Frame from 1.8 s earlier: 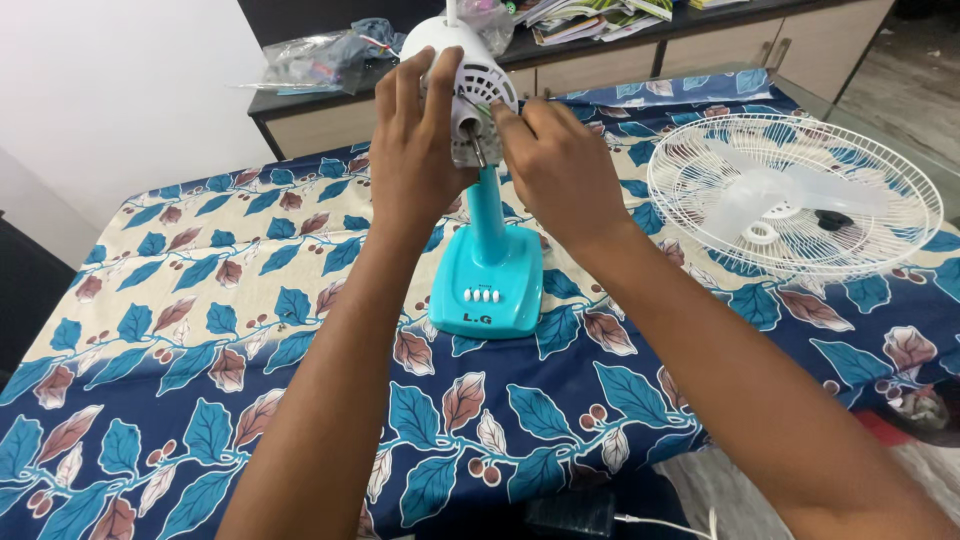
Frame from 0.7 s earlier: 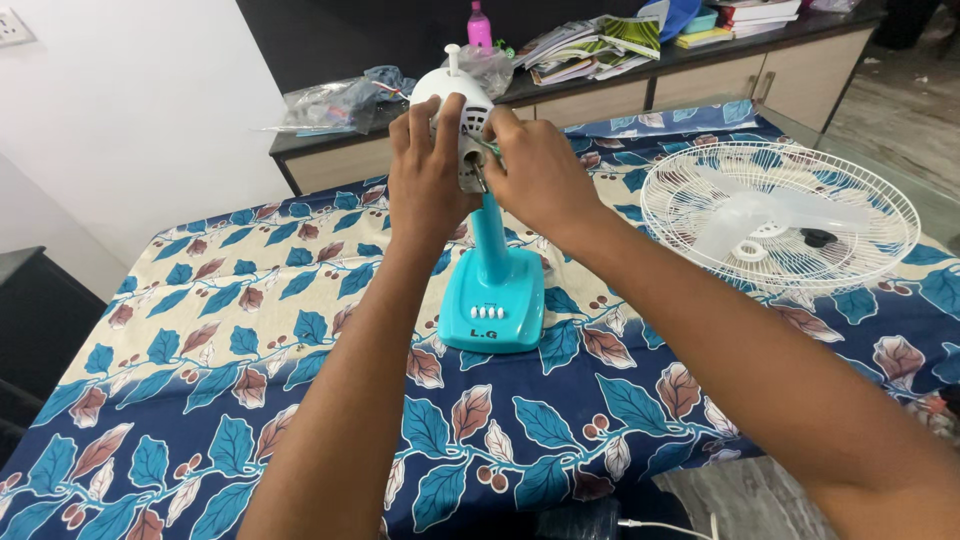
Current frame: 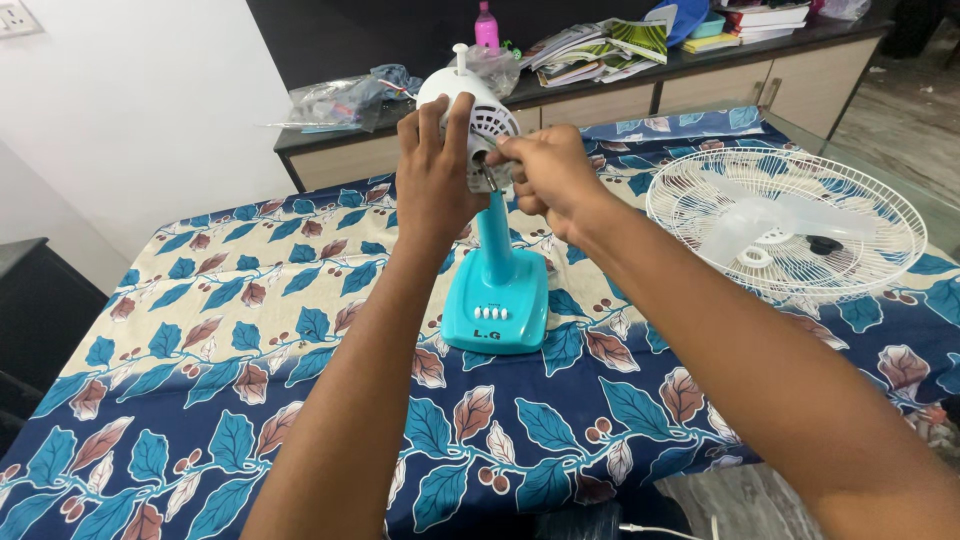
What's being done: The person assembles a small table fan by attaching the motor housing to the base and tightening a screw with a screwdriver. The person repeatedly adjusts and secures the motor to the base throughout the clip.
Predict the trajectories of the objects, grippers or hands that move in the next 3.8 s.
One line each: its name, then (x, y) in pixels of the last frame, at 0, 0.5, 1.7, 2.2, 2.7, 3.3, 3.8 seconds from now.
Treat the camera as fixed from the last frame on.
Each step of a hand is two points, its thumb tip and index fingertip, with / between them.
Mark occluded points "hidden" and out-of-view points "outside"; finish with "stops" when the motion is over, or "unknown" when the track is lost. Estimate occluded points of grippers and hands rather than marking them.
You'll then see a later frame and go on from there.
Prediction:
left hand: (476, 199)/(467, 97) (478, 196)/(467, 94) (482, 192)/(469, 94) (485, 178)/(467, 93) (477, 192)/(468, 98) (477, 193)/(470, 95) (479, 182)/(468, 94)
right hand: (500, 137)/(490, 161) (506, 149)/(509, 146) (493, 155)/(505, 146) (500, 162)/(512, 166) (513, 170)/(516, 162) (501, 159)/(508, 148) (493, 150)/(506, 166)

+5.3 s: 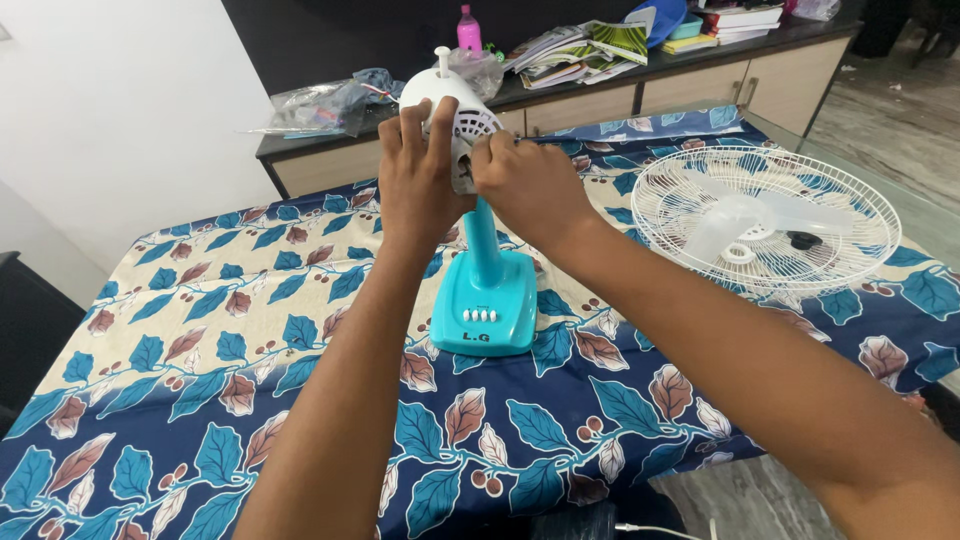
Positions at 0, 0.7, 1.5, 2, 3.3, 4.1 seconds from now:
small green screwdriver: (470, 144) (496, 156) (475, 153) (470, 152) (509, 163) (504, 166)
left hand: (466, 189)/(451, 99) (463, 194)/(449, 100) (462, 200)/(449, 104) (466, 196)/(446, 105) (445, 181)/(430, 83) (481, 95)/(472, 58)
right hand: (500, 166)/(497, 154) (484, 158)/(486, 149) (481, 149)/(476, 173) (499, 177)/(492, 153) (522, 171)/(509, 191) (487, 168)/(483, 150)

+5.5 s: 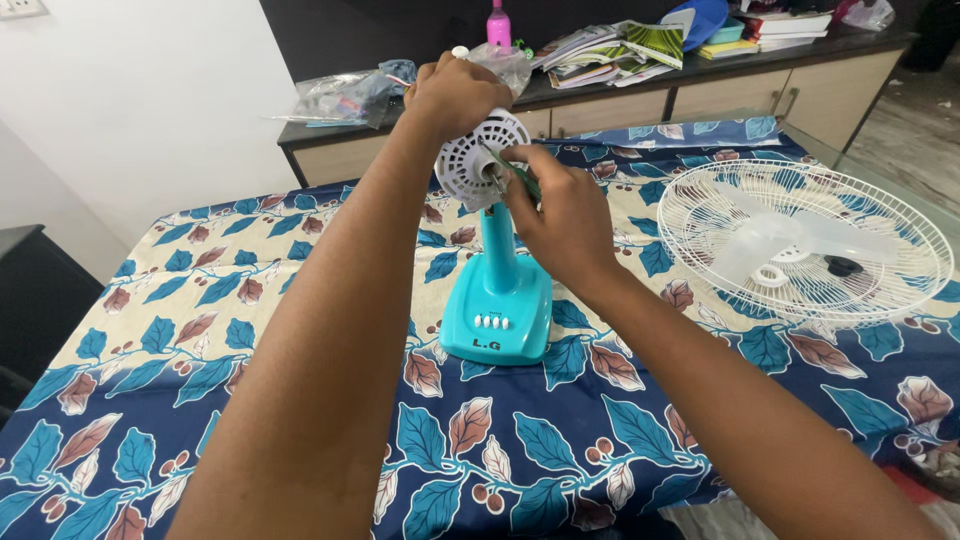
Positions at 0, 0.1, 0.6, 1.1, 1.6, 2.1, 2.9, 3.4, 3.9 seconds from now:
small green screwdriver: (521, 177) (513, 172) (505, 163) (493, 155) (500, 158) (501, 158) (521, 175) (495, 160) (496, 163)
left hand: (501, 118)/(510, 108) (499, 118)/(512, 110) (506, 97)/(498, 86) (499, 114)/(504, 105) (505, 100)/(493, 86) (500, 103)/(494, 97) (503, 100)/(498, 87) (498, 114)/(504, 109) (486, 116)/(495, 112)
right hand: (505, 176)/(506, 161) (504, 176)/(507, 159) (510, 164)/(504, 165) (518, 179)/(506, 152) (506, 179)/(524, 181) (505, 159)/(501, 186) (510, 178)/(514, 166) (527, 188)/(509, 155) (525, 190)/(513, 157)

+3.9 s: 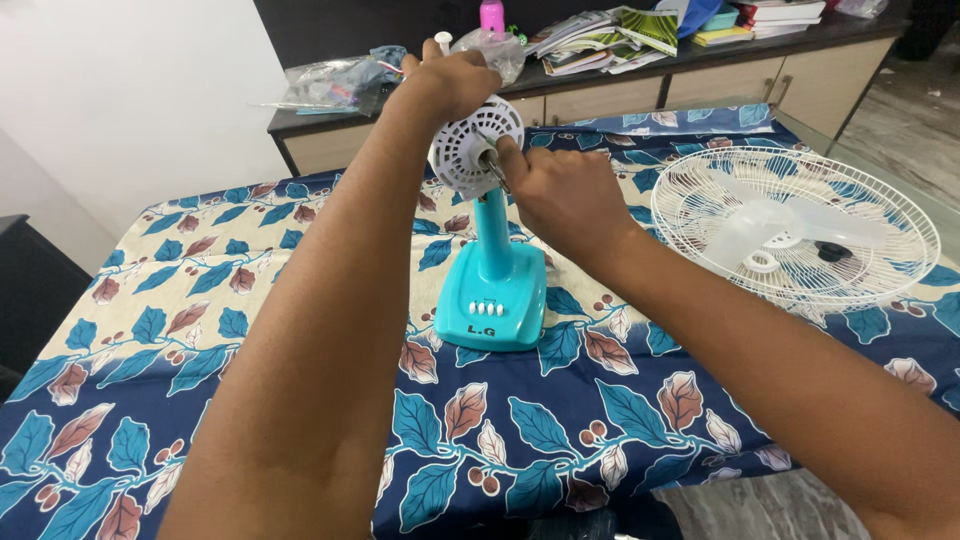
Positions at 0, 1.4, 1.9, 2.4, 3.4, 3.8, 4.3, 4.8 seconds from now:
small green screwdriver: (492, 144) (518, 164) (529, 160) (529, 157) (504, 151) (502, 148) (528, 157) (507, 149)
left hand: (482, 98)/(491, 94) (495, 81)/(487, 57) (494, 79)/(486, 64) (497, 83)/(494, 80) (492, 81)/(482, 62) stops
right hand: (522, 171)/(509, 138) (502, 169)/(507, 160) (511, 160)/(520, 160) (513, 159)/(522, 154) (507, 169)/(522, 165) (505, 147)/(508, 176) (511, 158)/(518, 146) (513, 162)/(522, 167)

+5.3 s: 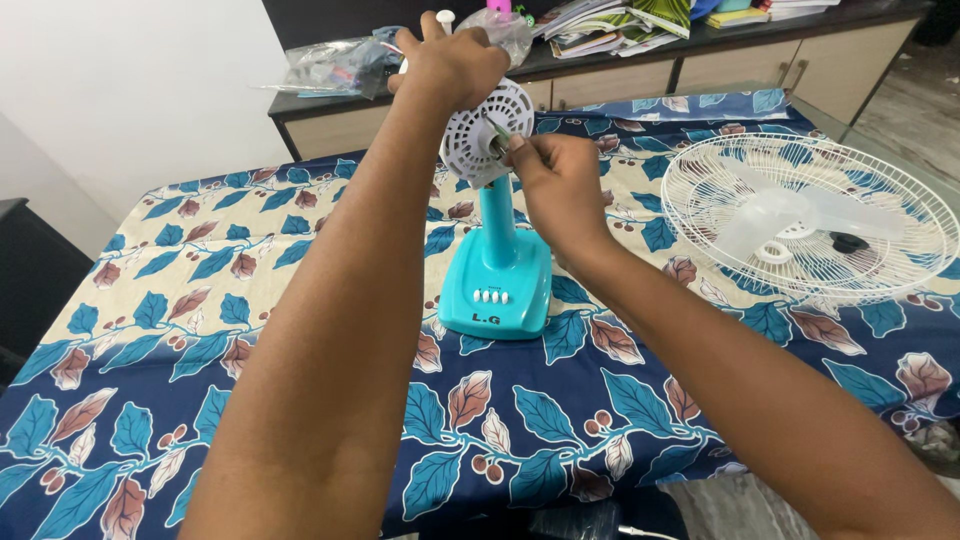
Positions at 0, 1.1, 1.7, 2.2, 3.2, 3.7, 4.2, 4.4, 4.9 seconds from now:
small green screwdriver: (502, 133) (567, 233) (564, 233) (562, 256) (563, 257) (562, 258) (561, 261) stops
small metal screw: hidden (304, 285) (293, 302) (285, 314) (285, 307) hidden hidden hidden (283, 312)
left hand: (492, 59)/(483, 42) (456, 237)/(439, 215) (325, 294)/(325, 277) (283, 317)/(289, 307) (286, 311)/(285, 306) (285, 311)/(280, 299) (281, 316)/(276, 302) (282, 317)/(274, 296) (284, 316)/(272, 286)
right hand: (509, 133)/(498, 164) (570, 236)/(562, 248) (564, 237)/(562, 244) (557, 262)/(560, 253) (559, 266)/(564, 252) (559, 269)/(564, 256) (557, 271)/(563, 260) stops

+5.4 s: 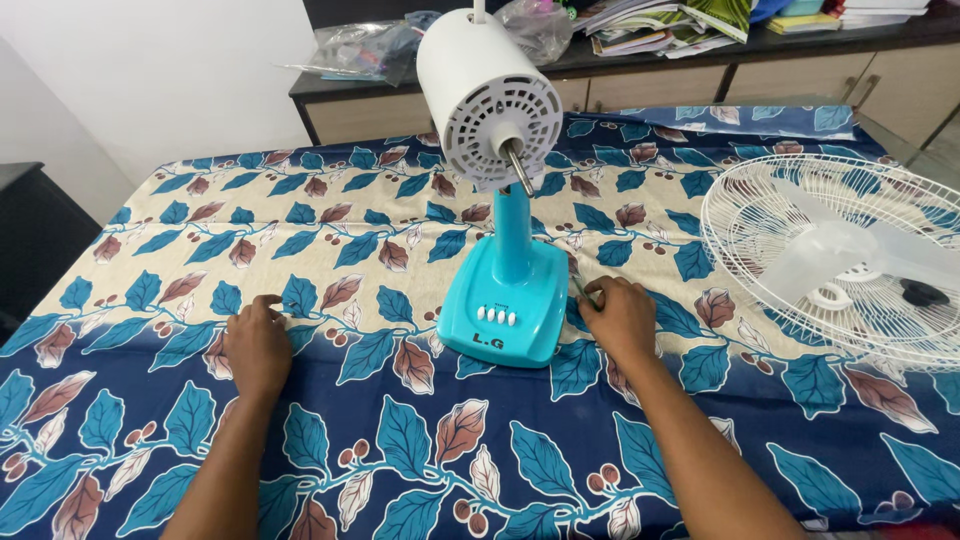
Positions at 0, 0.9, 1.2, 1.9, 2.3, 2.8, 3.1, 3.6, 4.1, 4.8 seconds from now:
small metal screw: (281, 316) (547, 279) (539, 278) (545, 284) hidden hidden hidden hidden hidden hidden
left hand: (277, 323)/(274, 301) (541, 279)/(521, 247) (537, 280)/(516, 249) (543, 284)/(524, 254) (521, 242)/(451, 191) (517, 179)/(493, 68) (537, 163)/(489, 65) (539, 169)/(492, 67) (531, 150)/(486, 53) (518, 163)/(454, 53)
right hand: (579, 302)/(587, 294) (555, 290)/(552, 270) (548, 292)/(540, 273) (550, 292)/(548, 280) (557, 289)/(558, 280) (554, 294)/(554, 287) (547, 295)/(549, 287) stops

